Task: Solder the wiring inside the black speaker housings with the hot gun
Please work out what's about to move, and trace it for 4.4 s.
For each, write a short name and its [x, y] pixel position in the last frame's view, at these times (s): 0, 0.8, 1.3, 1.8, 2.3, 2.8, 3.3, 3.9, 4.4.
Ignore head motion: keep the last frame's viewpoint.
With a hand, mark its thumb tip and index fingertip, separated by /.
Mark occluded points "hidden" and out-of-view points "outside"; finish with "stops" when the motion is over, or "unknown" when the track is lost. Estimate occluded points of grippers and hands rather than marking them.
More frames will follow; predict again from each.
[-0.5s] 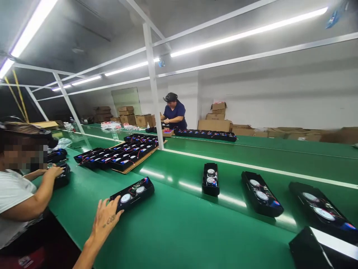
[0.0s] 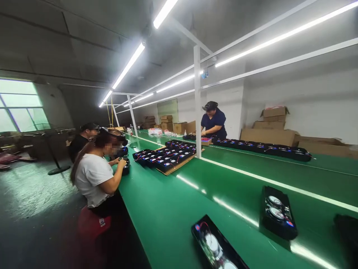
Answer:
black speaker housing: [211, 224] outside outside outside outside outside outside outside outside

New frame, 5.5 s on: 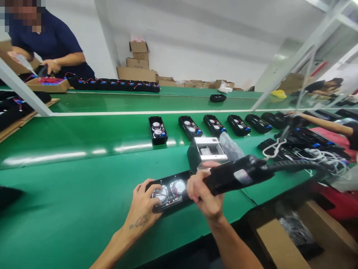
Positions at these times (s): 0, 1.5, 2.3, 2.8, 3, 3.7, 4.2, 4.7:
black corded electric screwdriver: [232, 176] [174, 195] [241, 177] [196, 182] [199, 181] [250, 176] [260, 168] [232, 182]
black speaker housing: [169, 193] [158, 191] [154, 199] [154, 199] [154, 200] [154, 204] [153, 200] [155, 199]
left hand: [158, 209]/[160, 208] [160, 203]/[164, 196] [170, 206]/[166, 206] [170, 206]/[169, 207] [170, 206]/[168, 208] [169, 207]/[168, 208] [171, 205]/[165, 204] [174, 205]/[167, 205]
right hand: [195, 179]/[204, 165] [145, 206]/[153, 195] [211, 175]/[218, 166] [173, 186]/[180, 179] [174, 186]/[180, 178] [228, 170]/[234, 162] [231, 157]/[241, 155] [200, 180]/[207, 171]

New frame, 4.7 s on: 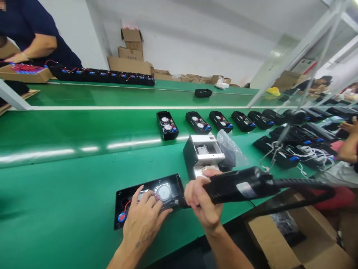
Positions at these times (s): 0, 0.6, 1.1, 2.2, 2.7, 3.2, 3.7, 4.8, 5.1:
black corded electric screwdriver: [232, 187] [203, 192] hidden [243, 176] [242, 176] [219, 166] stops
black speaker housing: [149, 200] [150, 202] [150, 203] [148, 209] [147, 214] [151, 205] [135, 182] [111, 172] [123, 204]
left hand: [169, 207]/[162, 206] [166, 205]/[163, 207] [159, 212]/[160, 205] [127, 218]/[123, 207] [123, 224]/[122, 213] [110, 218]/[109, 194] [102, 186]/[94, 178] [104, 190]/[86, 176] [94, 220]/[98, 205]
right hand: [198, 185]/[205, 174] [170, 194]/[177, 188] unknown

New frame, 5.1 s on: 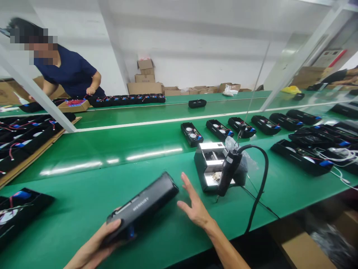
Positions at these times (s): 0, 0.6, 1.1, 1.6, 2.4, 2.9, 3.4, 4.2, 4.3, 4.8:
black corded electric screwdriver: [229, 172] [229, 172] [232, 173] [243, 178] [183, 169] [244, 183] [233, 179] stops
black speaker housing: [142, 208] [161, 209] [161, 209] [159, 209] [158, 209] [161, 206] [157, 205] [163, 210] [163, 210] [155, 206]
left hand: [121, 218]/[123, 208] [132, 218]/[131, 212] [140, 232]/[134, 195] [144, 226]/[135, 192] [145, 224]/[136, 192] [177, 209]/[181, 213] [177, 210]/[182, 209] [198, 184]/[196, 187] [189, 196]/[188, 199] [173, 209]/[175, 211]
right hand: [180, 201]/[181, 177] [186, 195]/[187, 197] [222, 174]/[225, 171] [217, 177]/[223, 166] [164, 177]/[173, 173] [220, 180]/[227, 172] [217, 178]/[221, 171] [219, 179]/[221, 173] [220, 179]/[222, 173] [219, 178]/[220, 176]

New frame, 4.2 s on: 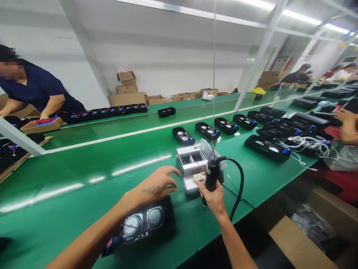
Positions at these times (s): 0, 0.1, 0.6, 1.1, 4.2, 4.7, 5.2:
black speaker housing: [140, 226] [140, 226] [136, 223] [147, 209] [139, 147] stops
black speaker housing: [4, 244] [4, 244] [4, 244] [4, 244] [4, 244] outside outside
left hand: [175, 190]/[175, 193] [169, 204]/[168, 208] [158, 222]/[161, 224] [155, 214]/[160, 220] [108, 169]/[104, 165] outside outside

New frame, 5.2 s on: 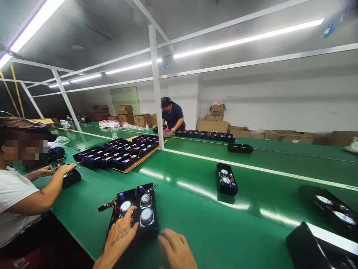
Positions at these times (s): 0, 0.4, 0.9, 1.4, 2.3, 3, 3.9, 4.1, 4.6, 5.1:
black speaker housing: [147, 211] [157, 207] [210, 212] [229, 217] stops
black speaker housing: [122, 214] [138, 226] [198, 268] outside outside outside outside outside [245, 268] outside
left hand: [134, 223]/[137, 210] [127, 239]/[140, 233] outside outside outside outside outside/[224, 263] outside/[226, 265] outside/[223, 260] outside
right hand: [158, 263]/[154, 238] [167, 226]/[164, 223] [232, 219]/[229, 224] outside outside outside outside outside outside outside

